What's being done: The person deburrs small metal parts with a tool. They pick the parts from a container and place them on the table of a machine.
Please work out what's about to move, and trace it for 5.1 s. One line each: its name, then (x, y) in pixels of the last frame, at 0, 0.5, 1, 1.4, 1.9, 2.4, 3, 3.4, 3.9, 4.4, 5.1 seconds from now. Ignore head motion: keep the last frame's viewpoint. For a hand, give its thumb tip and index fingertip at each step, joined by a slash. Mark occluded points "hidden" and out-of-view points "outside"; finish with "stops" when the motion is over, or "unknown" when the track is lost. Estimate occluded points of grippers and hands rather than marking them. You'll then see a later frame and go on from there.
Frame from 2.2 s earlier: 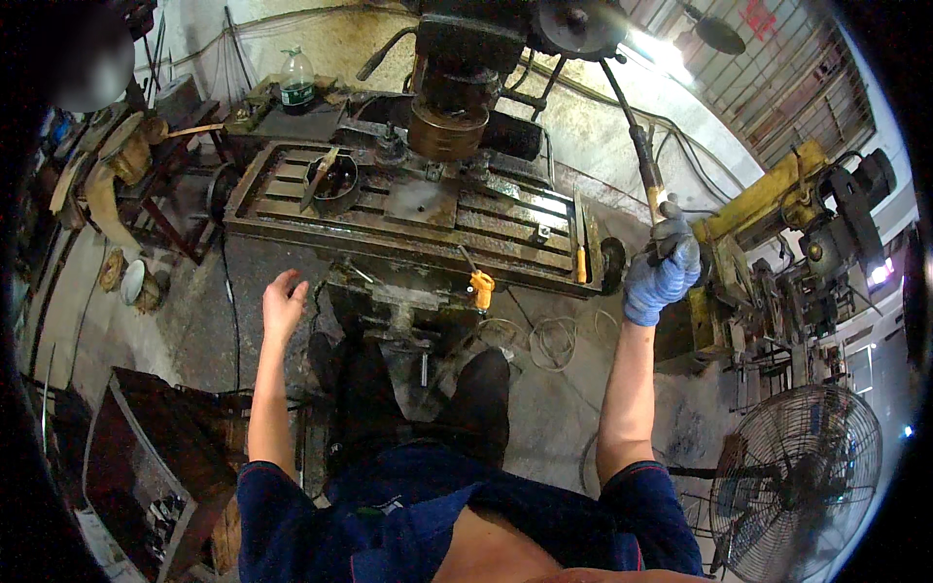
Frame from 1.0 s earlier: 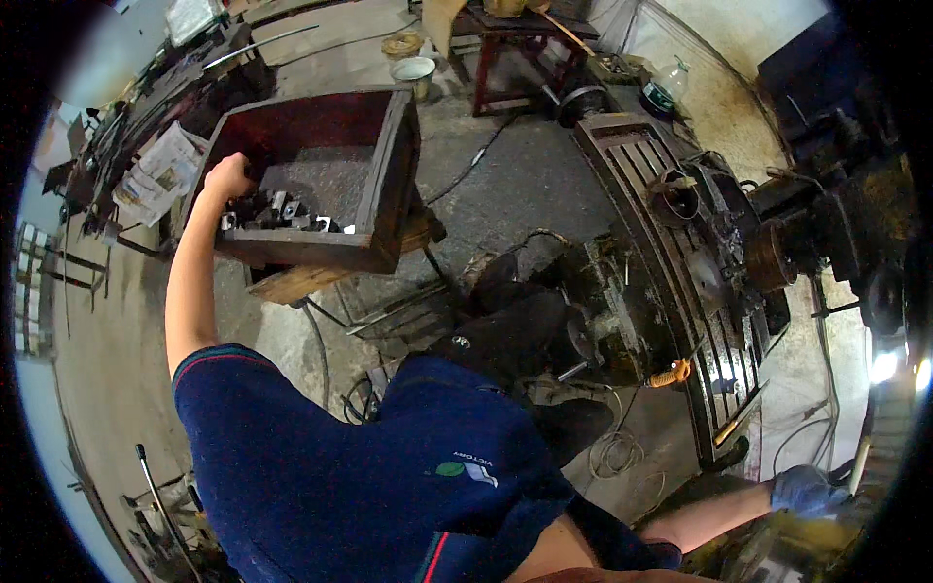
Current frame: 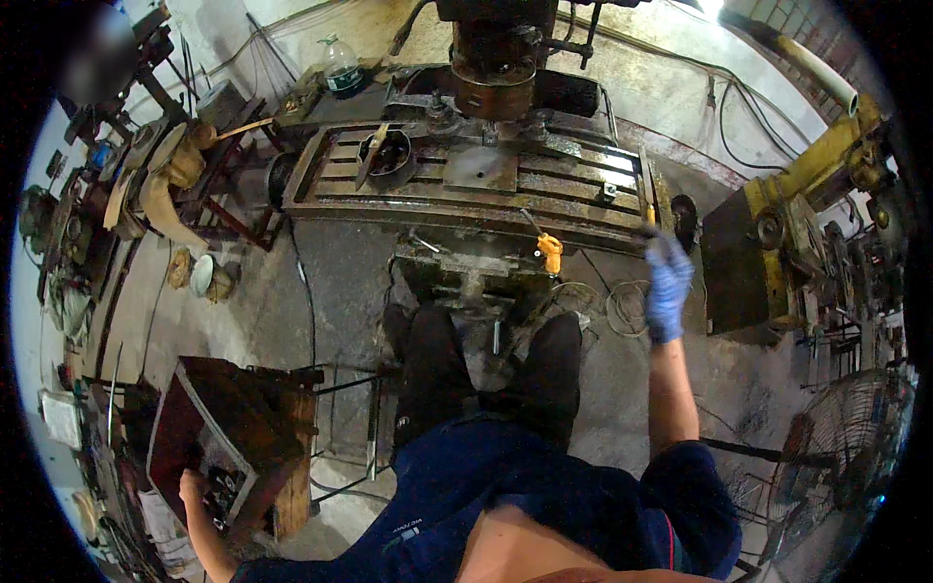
long machine feed lever: (783, 45) (783, 45) (783, 45) (783, 45) (783, 45) (783, 45) (783, 45) (783, 45) (786, 8) (730, 75) (728, 90)
yellow air blow gun: (550, 251) (547, 245) (643, 228) (518, 203) (505, 211) (570, 218) (546, 247) stops
small metal block part: hidden hidden (157, 450) (172, 318) (365, 230) (475, 163) (475, 148) (483, 128) stops
left hand: (203, 489)/(201, 491) (206, 476)/(204, 479) (151, 442)/(151, 446) (172, 317)/(169, 314) (365, 229)/(357, 222) (472, 175)/(469, 170) (474, 163)/(473, 153) (487, 146)/(480, 136) (485, 142)/(467, 133) (484, 143)/(466, 134) (448, 150)/(445, 142)
right hand: (645, 246)/(643, 227) (529, 257)/(536, 255) (617, 242)/(646, 230) (528, 230)/(546, 222) (515, 235)/(532, 232) (563, 245)/(568, 240) (550, 253)/(564, 253) (621, 274)/(628, 270) unknown

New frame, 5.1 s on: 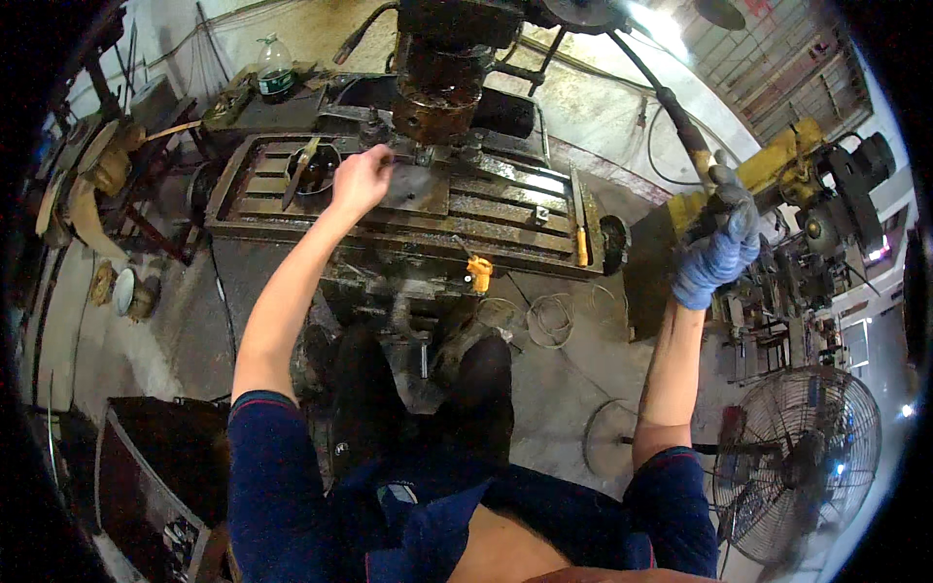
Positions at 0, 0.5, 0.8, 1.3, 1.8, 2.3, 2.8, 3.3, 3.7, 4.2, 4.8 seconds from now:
long machine feed lever: (687, 130) (682, 119) (686, 127) (681, 128) (664, 132) (651, 134) (660, 137) (664, 113) (688, 97) (716, 78) (747, 58)
wooden-handled oil brush: (300, 171) (301, 162) (362, 166) (402, 157) (410, 171) (396, 179) (398, 175) (401, 168) (410, 161) (384, 158) (304, 168)
left hand: (383, 168)/(380, 160) (292, 195)/(290, 170) (335, 179)/(337, 173) (390, 163)/(390, 157) (386, 178)/(387, 173) (371, 190)/(373, 186) (376, 192)/(377, 183) (377, 184)/(375, 178) (387, 175)/(384, 169) (360, 172)/(359, 164) (298, 191)/(287, 179)
right hand: (751, 207)/(725, 179) (746, 204)/(725, 179) (755, 208)/(729, 184) (749, 216)/(718, 196) (726, 223)/(694, 212) (704, 225)/(675, 223) (722, 224)/(693, 198) (739, 183)/(728, 163) (807, 158)/(773, 137) unknown

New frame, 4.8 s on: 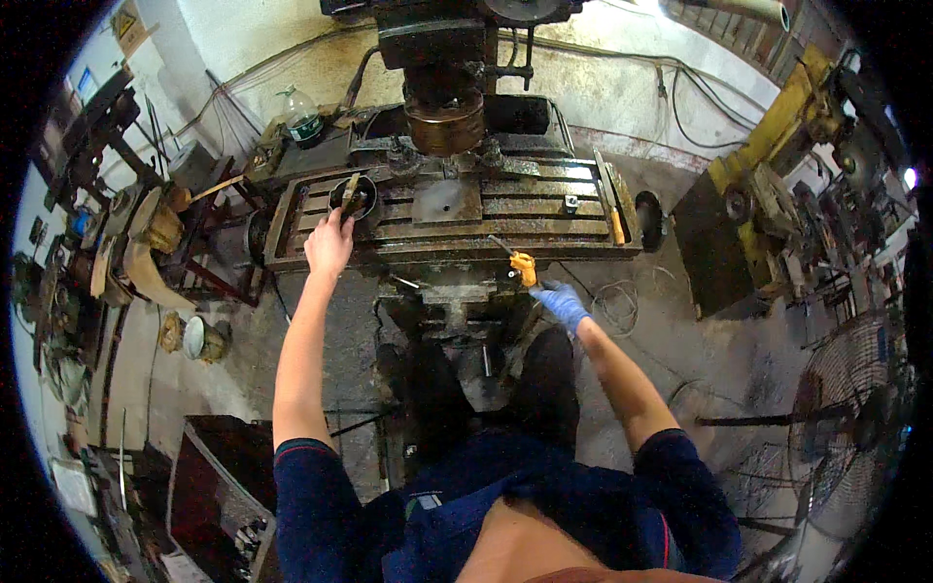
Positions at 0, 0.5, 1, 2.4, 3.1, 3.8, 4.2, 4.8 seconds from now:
yellow air blow gun: (523, 268) (549, 255) (489, 223) (452, 365) (452, 351) (459, 348) (457, 338) (541, 252)
small metal block part: (449, 169) (449, 169) (449, 169) (381, 350) (231, 549) hidden hidden hidden
small metal block part: hidden hidden hidden hidden hidden (184, 510) (200, 297) (424, 214)
left hand: (348, 220)/(336, 212) (322, 299)/(316, 293) (356, 343)/(355, 333) (367, 349)/(369, 340) (239, 552)/(226, 536) (196, 520)/(180, 505) (190, 310)/(194, 285) (434, 224)/(422, 214)
right hand: (531, 290)/(536, 284) (528, 272)/(540, 261) (497, 244)/(523, 239) (470, 379)/(483, 375) (467, 375)/(479, 365) (471, 375)/(480, 361) (467, 371)/(461, 351) (537, 281)/(541, 277)

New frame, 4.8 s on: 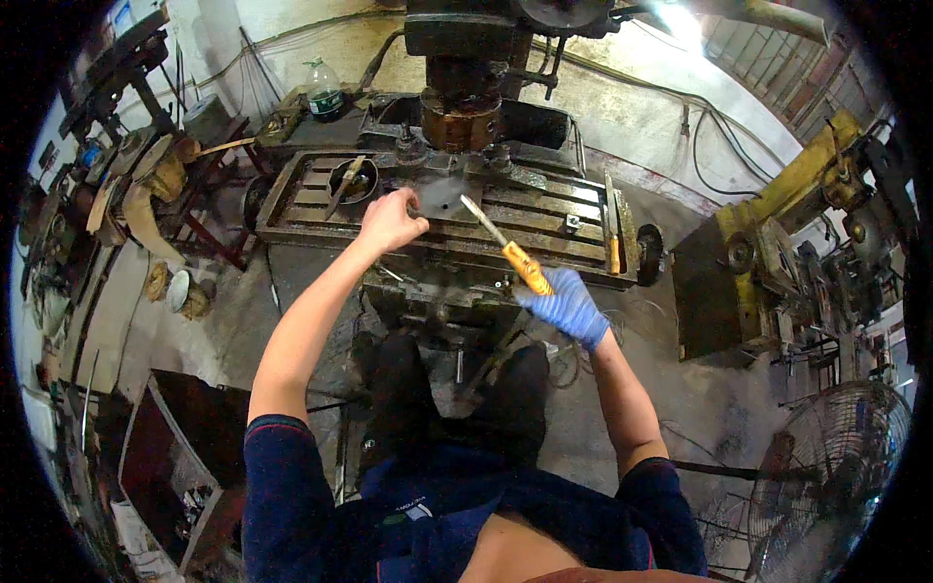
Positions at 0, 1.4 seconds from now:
yellow air blow gun: (525, 267) (509, 282)
small metal block part: (414, 210) (451, 170)
left hand: (422, 222)/(411, 210) (452, 181)/(449, 171)
right hand: (516, 295)/(522, 292) (584, 320)/(589, 316)

